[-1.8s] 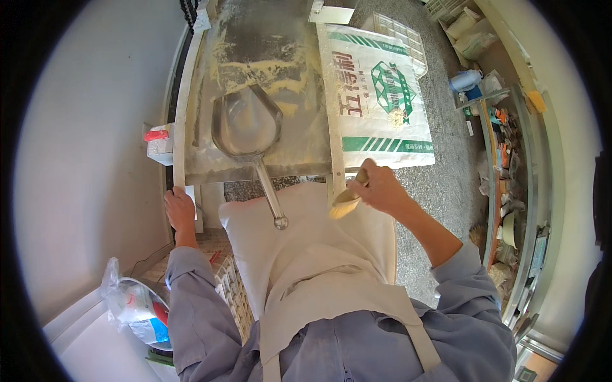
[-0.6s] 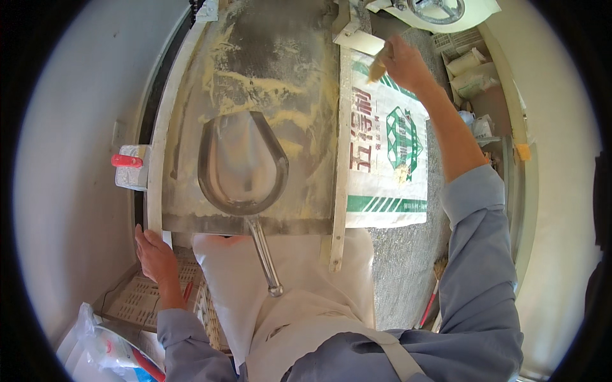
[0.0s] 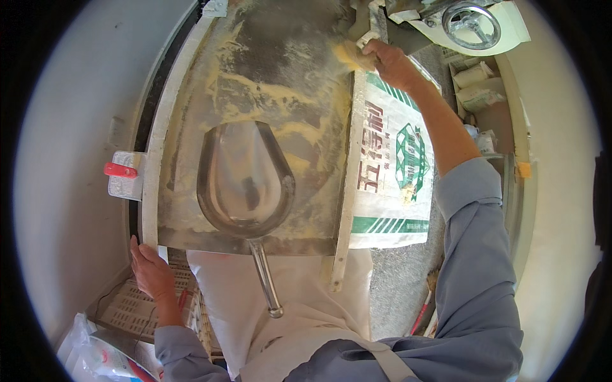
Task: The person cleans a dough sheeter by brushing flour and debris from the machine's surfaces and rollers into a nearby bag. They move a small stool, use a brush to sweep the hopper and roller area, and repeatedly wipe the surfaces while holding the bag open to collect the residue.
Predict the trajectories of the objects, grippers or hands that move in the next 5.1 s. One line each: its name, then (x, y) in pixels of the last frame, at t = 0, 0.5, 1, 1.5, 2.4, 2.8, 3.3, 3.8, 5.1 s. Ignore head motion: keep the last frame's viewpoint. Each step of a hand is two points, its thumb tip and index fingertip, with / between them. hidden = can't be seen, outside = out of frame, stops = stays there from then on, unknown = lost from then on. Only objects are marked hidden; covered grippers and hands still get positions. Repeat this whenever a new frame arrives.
wooden brush with yellow bristles: (356, 56) (367, 60) (360, 82) (366, 94) (394, 144) (409, 225) (404, 241) (409, 254) (379, 249)
metal flour scoop: (247, 188) (247, 188) (247, 188) (247, 188) (247, 188) (266, 177) (89, 354) outside outside
white and green printed flour bag: (394, 162) (394, 162) (394, 162) (394, 162) (394, 162) (394, 162) (394, 162) (394, 162) (375, 152)
right hand: (379, 61)/(370, 51) (381, 68)/(371, 58) (381, 84)/(373, 74) (382, 94)/(376, 84) (418, 165)/(423, 148) (434, 246)/(439, 225) (435, 267)/(439, 241) (438, 276)/(445, 254) (396, 224)/(396, 226)

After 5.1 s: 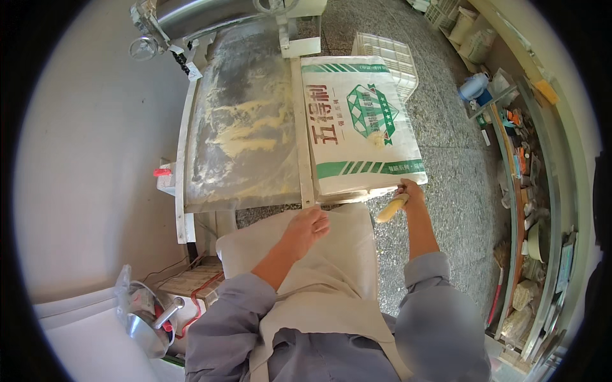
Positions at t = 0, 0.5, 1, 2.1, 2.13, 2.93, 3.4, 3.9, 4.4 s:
wooden brush with yellow bristles: (393, 207) (391, 211) (360, 234) (284, 279) (284, 280) outside (204, 20) (287, 142) (367, 78)
white and green printed flour bag: (361, 122) (360, 121) (319, 126) (184, 117) (180, 115) (138, 100) (124, 105) (135, 69) (169, 3)
left hand: (316, 207)/(322, 212) (335, 167)/(335, 167) (275, 189)/(279, 183) (128, 89)/(132, 80) (120, 76)/(125, 67) (79, 38)/(88, 29) (82, 30)/(89, 26) unknown
right hand: (402, 178)/(402, 180) (398, 183)/(399, 186) (360, 196)/(361, 198) (277, 230)/(275, 246) (278, 233)/(277, 249) outside (222, 42)/(219, 39) (305, 152)/(309, 157) (352, 92)/(340, 102)

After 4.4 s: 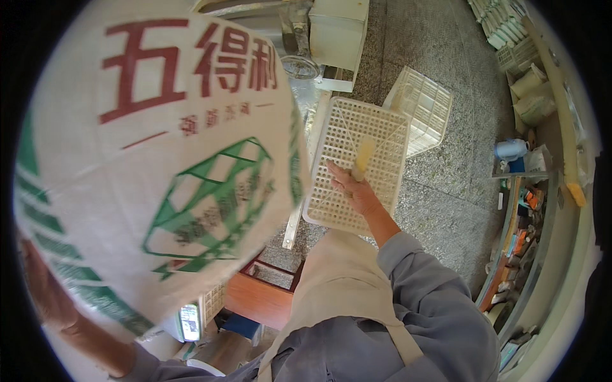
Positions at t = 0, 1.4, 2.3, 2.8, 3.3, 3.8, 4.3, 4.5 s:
wooden brush with yellow bristles: (363, 159) (390, 89) (397, 89) (389, 88) (386, 81) (403, 133) (368, 229) (386, 233)
white and green printed flour bag: (167, 172) (370, 174) (366, 173) (367, 171) (362, 169) (368, 169) stops
white perforated plastic crate: (358, 164) (332, 160) (330, 161) (325, 156) hidden hidden hidden hidden
left hand: (48, 253)/(48, 222) (347, 225)/(342, 233) (347, 226)/(347, 231) (341, 228)/(340, 232) (337, 233)/(341, 236) (377, 288)/(376, 297) (389, 339)/(392, 337) (384, 340)/(386, 338)
right hand: (340, 175)/(332, 173) (391, 106)/(391, 104) (391, 106)/(392, 104) (391, 102)/(391, 98) (387, 96)/(392, 93) (409, 147)/(402, 138) (385, 236)/(385, 230) (397, 241)/(400, 232)

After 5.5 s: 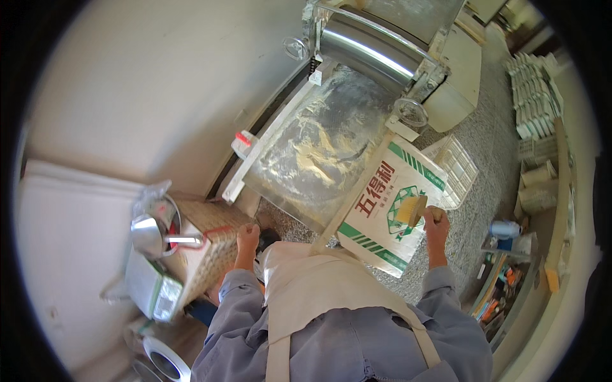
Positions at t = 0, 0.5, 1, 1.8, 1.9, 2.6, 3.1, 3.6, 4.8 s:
wooden brush with yellow bristles: (414, 210) (394, 140) (389, 109) (368, 100) (353, 102) (256, 164) (289, 116) (316, 91) (291, 137)
left hand: (255, 226)/(253, 228) (223, 180)/(222, 184) (221, 176)/(222, 179) (220, 178)/(224, 180) (219, 180)/(223, 181) (206, 192)/(214, 195) (221, 183)/(225, 191) (222, 183)/(226, 191) (217, 176)/(222, 180)
right hand: (425, 212)/(428, 209) (391, 150)/(398, 144) (387, 115)/(393, 107) (373, 109)/(373, 100) (359, 111)/(360, 101) (265, 163)/(269, 159) (299, 111)/(305, 109) (322, 94)/(329, 97) (297, 145)/(304, 142)

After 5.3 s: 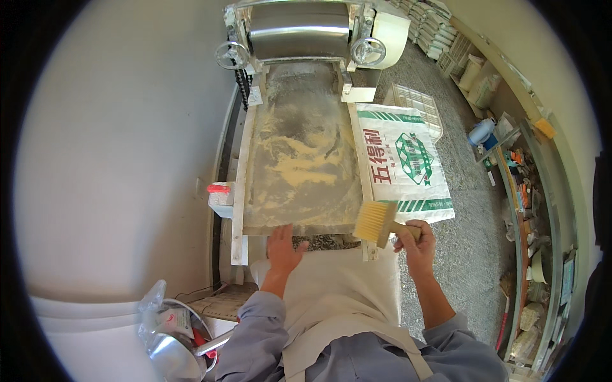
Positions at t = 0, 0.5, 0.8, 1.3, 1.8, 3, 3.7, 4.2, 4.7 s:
wooden brush with yellow bristles: (382, 224) (393, 249) (408, 209) (414, 64) outside outside outside outside outside
flour-dusted steel sheeter tray: (301, 158) (301, 154) (303, 163) (304, 166) (302, 144) (297, 124) stops
left hand: (300, 242)/(287, 226) (297, 248)/(296, 235) (301, 261)/(299, 249) (304, 272)/(310, 261) (306, 199)/(302, 178) (223, 16)/(217, 11) (219, 15)/(216, 9) stops
right hand: (402, 233)/(405, 226) (417, 256)/(418, 251) (431, 223)/(431, 218) (442, 82)/(446, 75) outside outside outside outside outside

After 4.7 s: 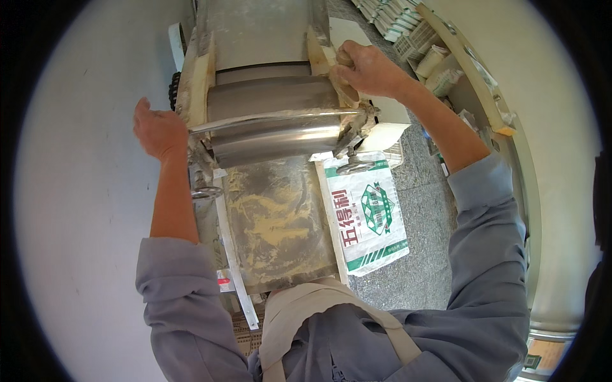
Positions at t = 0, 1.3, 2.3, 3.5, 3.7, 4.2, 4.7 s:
wooden brush with yellow bristles: (344, 78) (297, 117) (207, 104) outside outside outside (255, 15)
left hand: (155, 112)/(145, 99) (154, 114)/(145, 102) (153, 117)/(144, 104) (166, 116)/(168, 90) (164, 118)/(169, 95) stops
right hand: (336, 64)/(348, 55) (312, 162)/(305, 152) (218, 68)/(223, 65) outside outside outside (277, 10)/(267, 8)

